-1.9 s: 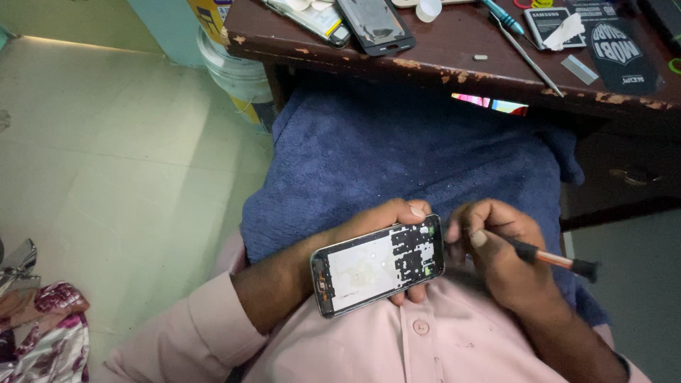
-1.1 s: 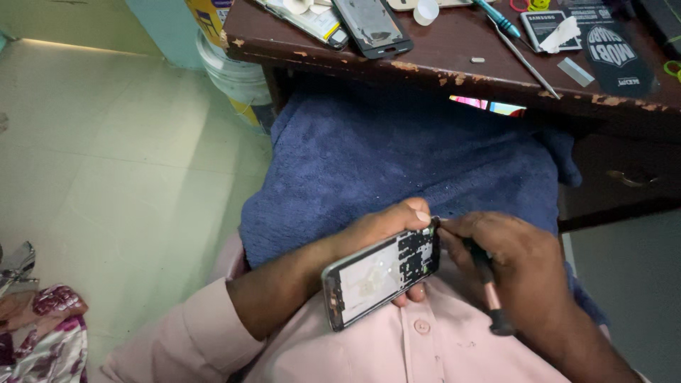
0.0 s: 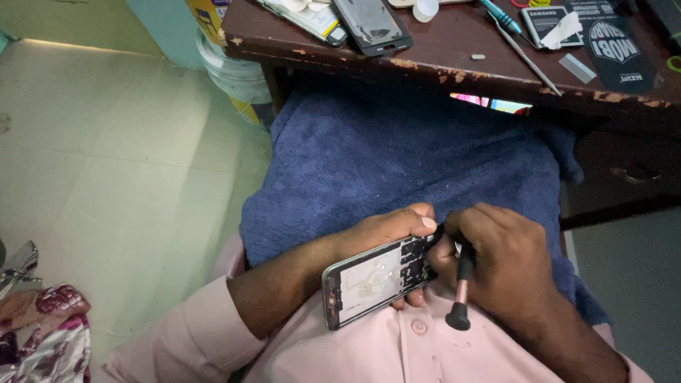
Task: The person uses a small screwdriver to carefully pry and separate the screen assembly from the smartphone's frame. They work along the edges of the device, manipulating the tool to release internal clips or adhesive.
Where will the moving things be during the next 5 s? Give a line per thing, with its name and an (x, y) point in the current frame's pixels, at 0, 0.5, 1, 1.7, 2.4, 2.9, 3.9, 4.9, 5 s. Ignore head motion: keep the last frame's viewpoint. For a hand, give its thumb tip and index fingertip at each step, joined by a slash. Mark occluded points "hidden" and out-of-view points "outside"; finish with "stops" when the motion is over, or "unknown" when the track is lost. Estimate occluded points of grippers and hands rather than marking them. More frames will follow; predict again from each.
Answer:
smartphone frame with exposed white and black plate: (381, 281) (374, 264) (371, 265) (369, 265) (371, 266) (372, 265) (372, 267) (395, 292) (394, 291)
black and copper precision screwdriver: (466, 267) (555, 274) (480, 282) (479, 280) (489, 277) (495, 277) (492, 275) (500, 245) (496, 244)
left hand: (429, 225)/(432, 239) (409, 211)/(430, 224) (403, 210)/(427, 218) (403, 210)/(424, 220) (405, 212)/(424, 221) (404, 211)/(425, 221) (408, 212)/(426, 224) (449, 232)/(438, 246) (448, 229)/(434, 242)
right hand: (438, 246)/(450, 235) (489, 224)/(494, 235) (442, 254)/(457, 245) (436, 254)/(459, 248) (445, 248)/(463, 238) (452, 245)/(472, 246) (452, 244)/(469, 241) (447, 239)/(456, 239) (444, 232)/(457, 237)

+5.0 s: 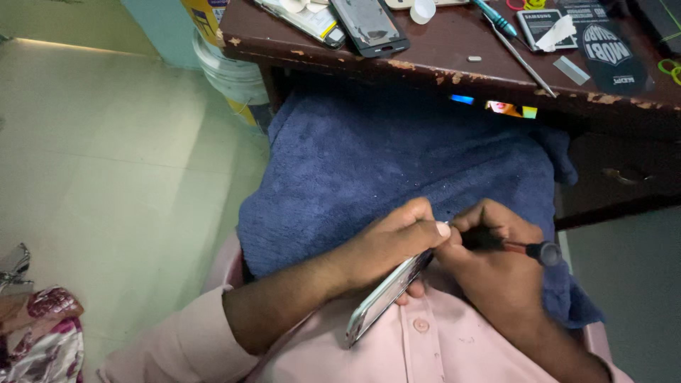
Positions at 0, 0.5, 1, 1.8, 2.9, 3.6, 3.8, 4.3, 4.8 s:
smartphone frame with exposed white and black plate: (393, 289) (392, 287) (381, 261) (382, 274) (383, 278) stops
black and copper precision screwdriver: (494, 243) (489, 238) (535, 285) (486, 272) (493, 273) (497, 271) (492, 272) (501, 273) (485, 273)
left hand: (446, 227)/(433, 241) (439, 221)/(431, 234) (398, 197)/(434, 198) (407, 203)/(432, 203) (412, 207)/(437, 207) stops
right hand: (443, 231)/(455, 236) (446, 225)/(452, 231) (501, 233)/(501, 225) (451, 243)/(476, 239) (454, 240)/(478, 236) (456, 241)/(480, 238) (453, 239)/(476, 236) (459, 244)/(485, 240) (443, 244)/(472, 238)

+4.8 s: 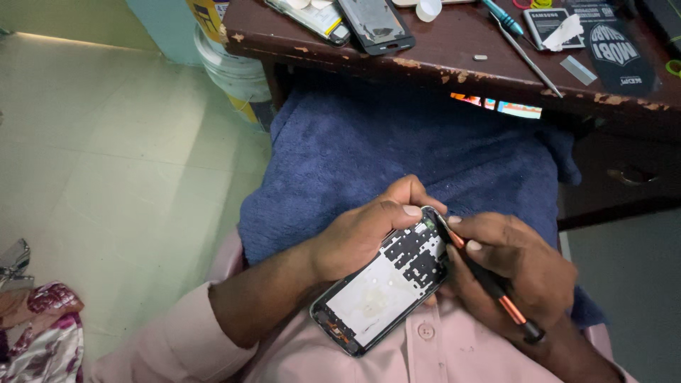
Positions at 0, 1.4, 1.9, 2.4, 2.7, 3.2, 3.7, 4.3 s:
smartphone frame with exposed white and black plate: (384, 284) (385, 284) (385, 286) (385, 285) (385, 277) (388, 277) (393, 283) (396, 277)
black and copper precision screwdriver: (487, 279) (506, 269) (501, 270) (506, 270) (522, 274) (476, 268) (479, 254) (513, 243)
left hand: (413, 211)/(437, 212) (411, 212)/(437, 215) (412, 212)/(436, 213) (412, 211)/(434, 215) (410, 202)/(435, 204) (414, 199)/(434, 200) (420, 214)/(437, 209) (413, 200)/(428, 201)
right hand: (445, 248)/(475, 243) (463, 243)/(489, 241) (459, 242)/(485, 245) (464, 249)/(483, 251) (481, 243)/(480, 224) (438, 226)/(436, 198) (441, 213)/(449, 209) (466, 224)/(458, 197)

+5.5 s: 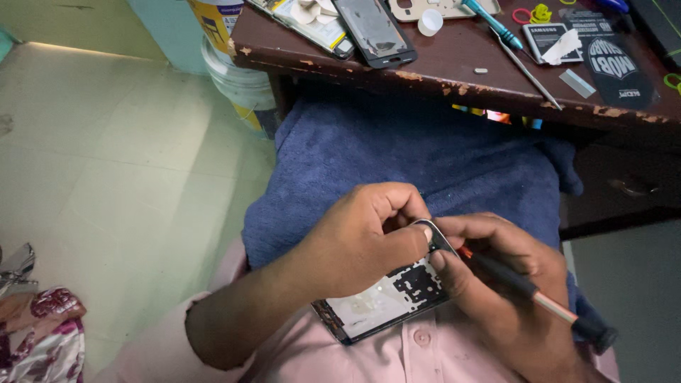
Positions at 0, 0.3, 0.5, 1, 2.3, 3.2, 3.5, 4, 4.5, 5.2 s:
smartphone frame with exposed white and black plate: (387, 284) (386, 282) (383, 281) (381, 282) (357, 298) stops
black and copper precision screwdriver: (511, 280) (509, 274) (508, 270) (504, 267) (458, 266) (457, 263) (467, 266) (469, 269) (465, 270) (455, 260)
left hand: (428, 236)/(423, 240) (426, 236)/(428, 236) (423, 233)/(427, 235) (431, 225)/(425, 224) (400, 247)/(393, 248) (412, 275)/(393, 237) (400, 235)/(396, 230) (407, 250)/(403, 219) (404, 236)/(403, 229) (393, 243)/(385, 233)
right hand: (436, 262)/(437, 231) (438, 259)/(435, 230) (438, 256)/(434, 228) (435, 255)/(431, 229) (414, 262)/(430, 252) (413, 265)/(430, 249) (413, 267)/(429, 250) (412, 268)/(428, 251) (411, 270)/(425, 252) (407, 267)/(423, 248)

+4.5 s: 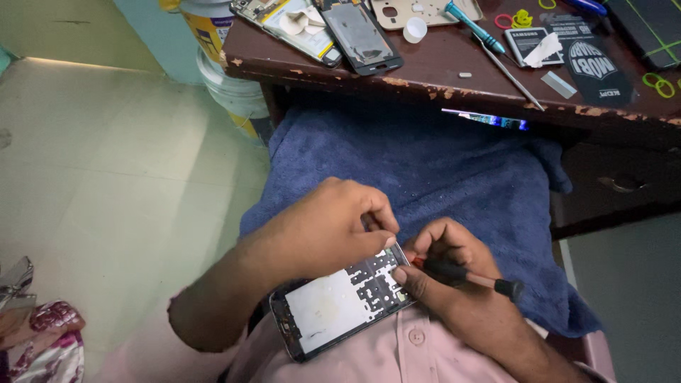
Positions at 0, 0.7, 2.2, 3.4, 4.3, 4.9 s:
smartphone frame with exposed white and black plate: (342, 298) (346, 301) (345, 294) (344, 290) (344, 282) (377, 295)
black and copper precision screwdriver: (452, 272) (443, 263) (453, 265) (453, 266) (454, 266) (537, 271)
left hand: (391, 241)/(390, 234) (382, 248)/(374, 239) (399, 208)/(394, 224) (376, 161)/(361, 192) (396, 246)/(387, 258) (414, 217)/(432, 245)
right hand: (400, 274)/(413, 256) (396, 271)/(411, 252) (400, 272)/(414, 251) (400, 269)/(415, 252) (402, 268)/(416, 253) (496, 243)/(493, 230)

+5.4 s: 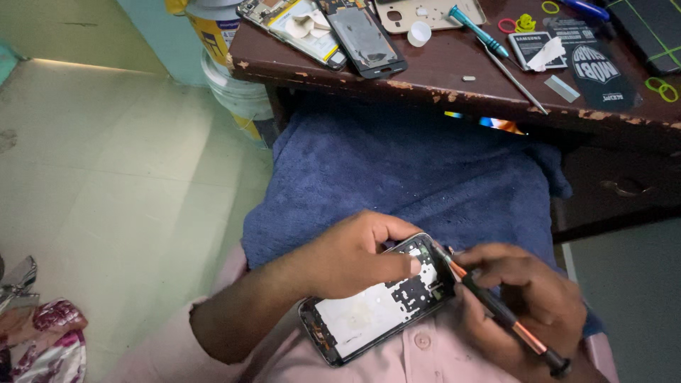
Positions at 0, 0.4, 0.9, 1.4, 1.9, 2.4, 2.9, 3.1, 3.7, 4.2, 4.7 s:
black and copper precision screwdriver: (494, 304) (487, 302) (504, 301) (509, 297) (495, 306) (495, 301) (497, 301) (496, 303) (502, 288) (493, 308) (502, 284)
right hand: (459, 291)/(478, 275) (455, 285)/(477, 272) (466, 276)/(493, 278) (469, 274)/(489, 271) (459, 274)/(484, 279) (455, 277)/(482, 274) (462, 284)/(489, 277) (460, 282)/(486, 274) (466, 269)/(487, 270) (456, 281)/(483, 280) (468, 272)/(486, 272)

